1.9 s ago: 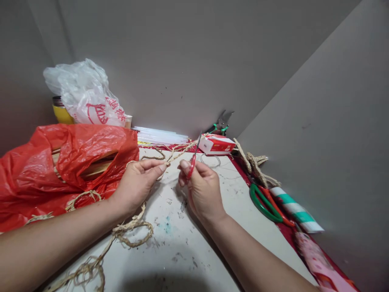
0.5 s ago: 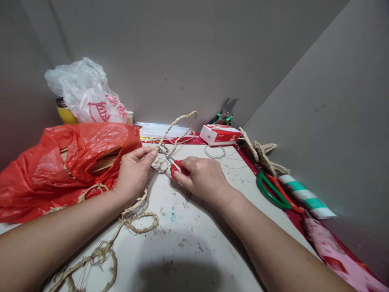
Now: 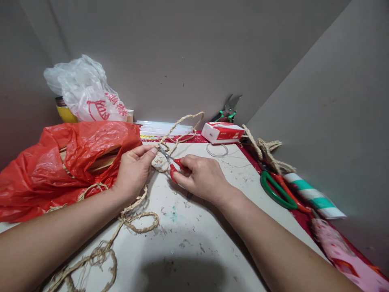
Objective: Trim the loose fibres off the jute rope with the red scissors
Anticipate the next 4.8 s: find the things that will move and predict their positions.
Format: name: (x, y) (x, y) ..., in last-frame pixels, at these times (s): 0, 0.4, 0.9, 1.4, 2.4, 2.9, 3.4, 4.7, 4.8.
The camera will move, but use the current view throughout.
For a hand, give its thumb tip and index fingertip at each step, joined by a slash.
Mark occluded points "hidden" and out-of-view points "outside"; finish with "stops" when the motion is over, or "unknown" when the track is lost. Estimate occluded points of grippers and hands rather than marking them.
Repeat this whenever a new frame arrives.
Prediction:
long braided jute rope: (145, 194) (144, 193) (145, 193) (145, 193) (142, 188) (142, 188) (143, 187) (133, 184) (133, 184)
left hand: (161, 149)/(159, 152) (159, 149)/(159, 151) (161, 150)/(160, 150) (160, 152)/(162, 149) (155, 154)/(158, 143) (154, 154)/(153, 140) (157, 153)/(156, 144) (160, 155)/(160, 151) (160, 155)/(160, 150)

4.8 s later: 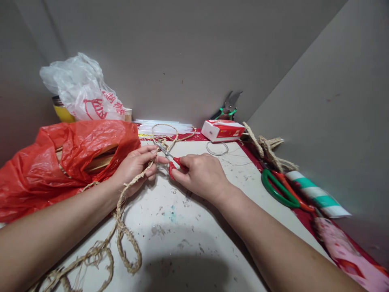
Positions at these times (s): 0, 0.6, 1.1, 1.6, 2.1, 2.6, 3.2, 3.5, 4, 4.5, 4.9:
small red-handled scissors: (170, 158) (173, 157) (171, 158) (171, 161) (179, 155) (173, 156) stops
long braided jute rope: (130, 183) (131, 181) (130, 180) (128, 177) (135, 177) (137, 175) (135, 177) (135, 179) (132, 177) (133, 178) (140, 180)
right hand: (173, 168)/(183, 175) (175, 166)/(183, 176) (173, 169)/(186, 178) (170, 172)/(183, 180) (170, 165)/(192, 174) (175, 169)/(188, 176) (176, 165)/(181, 159) (175, 166)/(181, 164) (175, 165)/(183, 171) (176, 168)/(185, 171) (174, 166)/(179, 162)

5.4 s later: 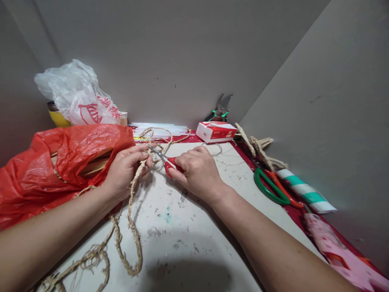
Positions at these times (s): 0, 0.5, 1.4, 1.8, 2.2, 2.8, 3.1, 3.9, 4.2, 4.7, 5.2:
small red-handled scissors: (166, 160) (166, 160) (166, 155) (166, 158) (165, 158) (163, 163) (163, 163) (174, 153) (183, 145) stops
long braided jute rope: (134, 181) (140, 184) (145, 184) (148, 186) (146, 186) (153, 189) (153, 189) (160, 190) (160, 188) (171, 165) (170, 161)
left hand: (150, 157)/(156, 147) (155, 158)/(155, 157) (152, 152)/(148, 152) (154, 156)/(152, 154) (152, 153)/(148, 153) (153, 157)/(147, 156) (155, 155)/(148, 156) (165, 165)/(165, 164) (167, 170)/(168, 169) (170, 169)/(169, 172) (169, 165)/(171, 164)
right hand: (169, 167)/(175, 171) (169, 167)/(176, 172) (170, 164)/(177, 159) (169, 166)/(176, 165) (168, 168)/(176, 170) (165, 172)/(174, 175) (167, 170)/(175, 178) (168, 161)/(174, 172) (174, 155)/(175, 159) (177, 153)/(177, 156) (176, 153)/(176, 160)

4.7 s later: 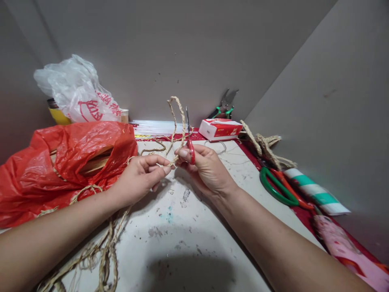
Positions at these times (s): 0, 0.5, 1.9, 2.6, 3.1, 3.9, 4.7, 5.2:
small red-handled scissors: (190, 142) (186, 142) (178, 148) (189, 141) (174, 150) (170, 155) stops
long braided jute rope: (173, 164) (171, 159) (167, 163) (168, 161) (135, 188) (135, 189) (135, 193) (135, 194)
left hand: (172, 168)/(171, 171) (170, 164)/(172, 163) (168, 163)/(171, 170) (169, 163)/(171, 167) (153, 151)/(157, 151) (154, 152)/(152, 151) stops
right hand: (179, 151)/(179, 154) (177, 151)/(178, 158) (168, 156)/(170, 165) (178, 148)/(184, 160) (178, 160)/(185, 165) (175, 164)/(183, 169) (173, 168)/(184, 174) (173, 168)/(185, 176)

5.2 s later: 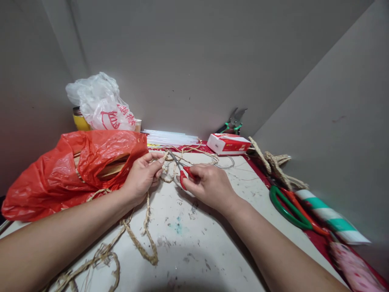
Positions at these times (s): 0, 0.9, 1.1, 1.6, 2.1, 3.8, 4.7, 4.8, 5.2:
small red-handled scissors: (180, 165) (178, 171) (179, 170) (175, 169) (176, 170) (186, 162) (199, 156) (197, 155) (184, 164)
long braided jute rope: (148, 200) (147, 207) (145, 213) (145, 210) (146, 209) (147, 211) (185, 177) (185, 177) (149, 202)
left hand: (168, 159)/(164, 158) (167, 161)/(164, 162) (164, 167)/(166, 168) (160, 166)/(163, 164) (160, 161)/(159, 161) (164, 163)/(163, 163) (189, 182)/(190, 182) (188, 181)/(190, 180) (173, 167)/(173, 165)
right hand: (184, 178)/(195, 187) (184, 181)/(197, 190) (184, 182)/(197, 191) (180, 180)/(194, 190) (181, 180)/(189, 192) (180, 171)/(190, 185) (189, 164)/(189, 173) (188, 164)/(189, 174) (185, 175)/(192, 182)

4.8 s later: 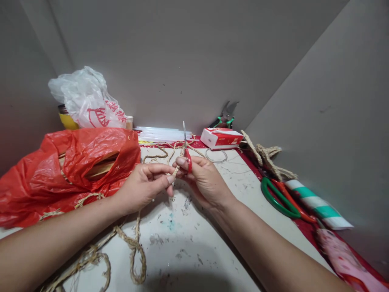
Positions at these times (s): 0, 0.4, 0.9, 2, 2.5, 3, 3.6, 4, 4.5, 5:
small red-handled scissors: (186, 151) (175, 160) (170, 162) (172, 164) (170, 164) (174, 163) (195, 148) (197, 146) (195, 149) (194, 149)
long braided jute rope: (174, 174) (140, 201) (139, 202) (141, 199) (141, 198) (144, 197) (176, 171) (176, 174) (160, 197) (177, 176)
left hand: (178, 178)/(181, 177) (163, 164)/(163, 162) (158, 159)/(157, 157) (155, 163)/(159, 154) (157, 163)/(160, 155) (164, 163)/(161, 155) (175, 173)/(176, 177) (176, 179)/(173, 186) (176, 183)/(182, 184) (176, 186)/(182, 181)
right hand: (177, 160)/(179, 170) (176, 172)/(183, 178) (172, 174)/(182, 173) (175, 172)/(183, 183) (175, 172)/(186, 185) (171, 170)/(181, 182) (184, 154)/(189, 165) (186, 154)/(188, 162) (182, 156)/(188, 167) (181, 157)/(185, 166)

